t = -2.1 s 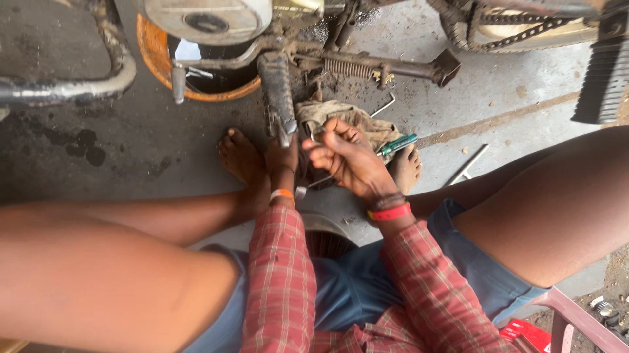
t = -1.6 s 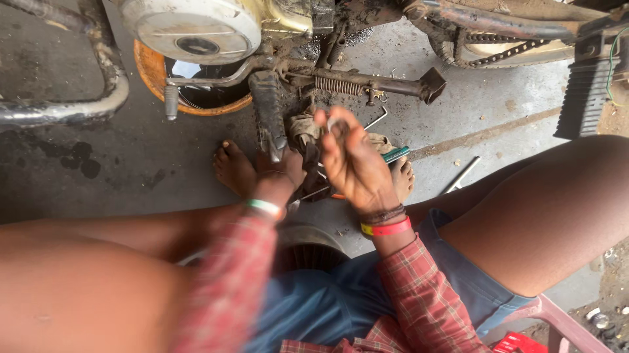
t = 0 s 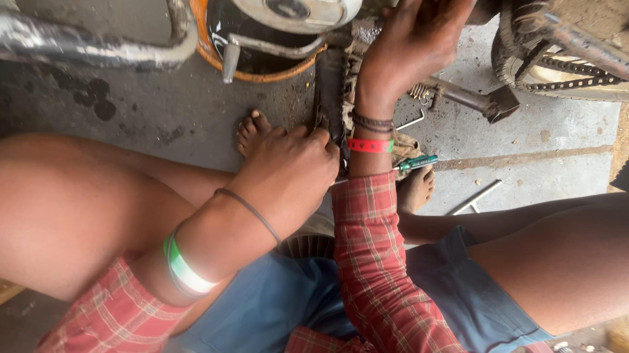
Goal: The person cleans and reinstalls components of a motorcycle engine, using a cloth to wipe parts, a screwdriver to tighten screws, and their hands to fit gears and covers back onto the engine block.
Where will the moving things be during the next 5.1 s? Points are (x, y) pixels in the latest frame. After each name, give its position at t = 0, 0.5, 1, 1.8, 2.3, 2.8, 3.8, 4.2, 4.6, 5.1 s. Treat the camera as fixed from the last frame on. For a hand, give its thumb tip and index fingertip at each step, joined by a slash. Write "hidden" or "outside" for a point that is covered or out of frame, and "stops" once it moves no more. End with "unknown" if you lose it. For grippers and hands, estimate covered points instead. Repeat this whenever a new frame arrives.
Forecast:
green-handled screwdriver: (395, 169) (395, 169) (395, 169) (395, 169) (395, 169) (395, 169) (394, 166) (454, 198) (449, 203) (433, 181)
left hand: (315, 167)/(318, 161) (410, 101)/(417, 32) (440, 30)/(427, 41) (419, 28)/(407, 40) unknown
right hand: outside (420, 14)/(438, 11) unknown

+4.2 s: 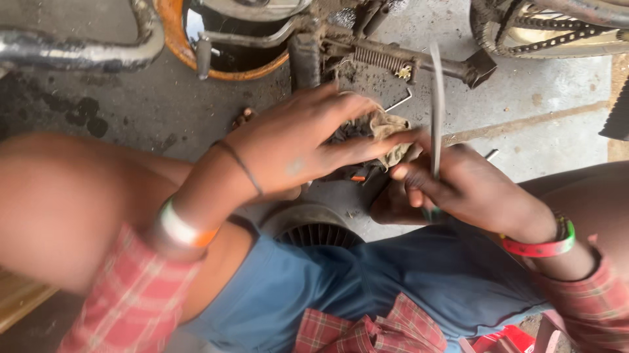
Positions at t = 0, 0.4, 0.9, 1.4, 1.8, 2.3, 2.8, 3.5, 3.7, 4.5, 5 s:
green-handled screwdriver: (435, 137) (420, 134) (407, 124) (412, 114) (416, 109) (414, 117) (414, 107) (432, 110) (437, 113) (402, 118) (404, 100)
left hand: (381, 154)/(375, 100) outside/(422, 13) outside/(398, 4) outside/(401, 8) (443, 13)/(450, 13) (421, 110)/(417, 78) (402, 46)/(429, 25) (421, 59)/(455, 53) (424, 57)/(456, 66) (396, 50)/(436, 47) (396, 47)/(435, 45)
right hand: (399, 189)/(381, 157) (402, 146)/(389, 130) (398, 182)/(396, 138) (420, 171)/(430, 127) (435, 146)/(415, 118) (420, 168)/(428, 148) (432, 168)/(434, 147) (546, 167)/(459, 144) (589, 208)/(492, 154) (396, 227)/(413, 194) (387, 212)/(388, 205)

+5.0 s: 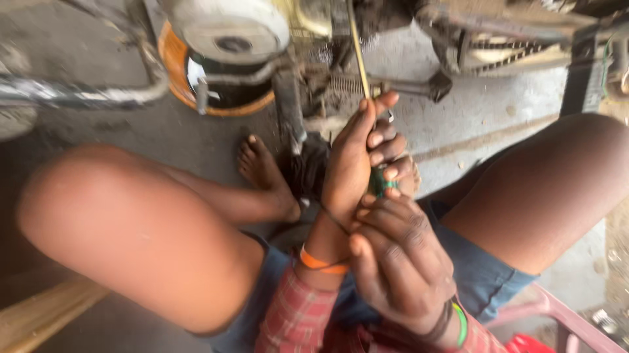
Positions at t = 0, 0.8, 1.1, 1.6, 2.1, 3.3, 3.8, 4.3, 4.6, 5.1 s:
green-handled screwdriver: (374, 137) (395, 136) (397, 137) (395, 135) (378, 161) (388, 146) (402, 133) (409, 143) (415, 142) (421, 148)
left hand: (364, 97)/(396, 94) (380, 108)/(402, 104) (379, 107)/(405, 109) (385, 109)/(404, 115) (341, 54)/(332, 34) (370, 23)/(377, 10) (380, 15)/(395, 34) (384, 39)/(391, 22) (382, 40)/(394, 42) (399, 52)/(403, 50)
right hand: (359, 227)/(359, 221) (441, 222)/(421, 217) (456, 226)/(438, 219) (413, 185)/(434, 166) (390, 234)/(406, 208) (391, 219)/(404, 186) (422, 211)/(403, 175) (422, 209)/(425, 173) (432, 207)/(436, 175) (427, 202)/(437, 172)

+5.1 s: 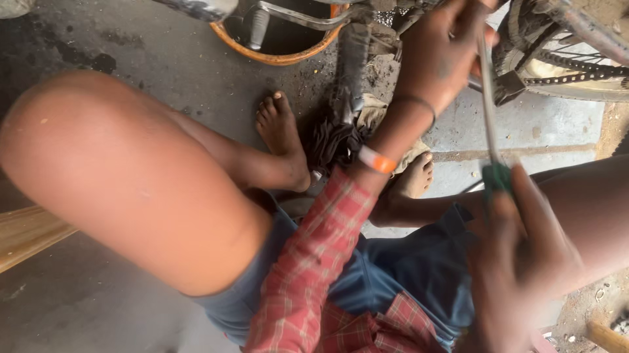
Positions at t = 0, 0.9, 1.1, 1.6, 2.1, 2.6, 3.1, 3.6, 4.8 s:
green-handled screwdriver: (491, 135) (492, 128) (503, 143) (498, 129) (498, 136) (474, 149) (398, 127) (365, 164) (356, 171)
left hand: (492, 18)/(489, 18) (485, 3)/(485, 12) (495, 20)/(495, 24) (475, 4)/(463, 25) outside/(464, 28) (442, 24)/(444, 41) (423, 93)/(414, 103) (377, 138)/(369, 139) (380, 146)/(380, 147)
right hand: (507, 196)/(521, 165) (515, 188)/(520, 162) (525, 207)/(532, 181) (531, 185)/(540, 163) (521, 192)/(533, 172) (496, 207)/(505, 183) (406, 197)/(411, 199) (412, 101)/(413, 95) (422, 98)/(413, 99)

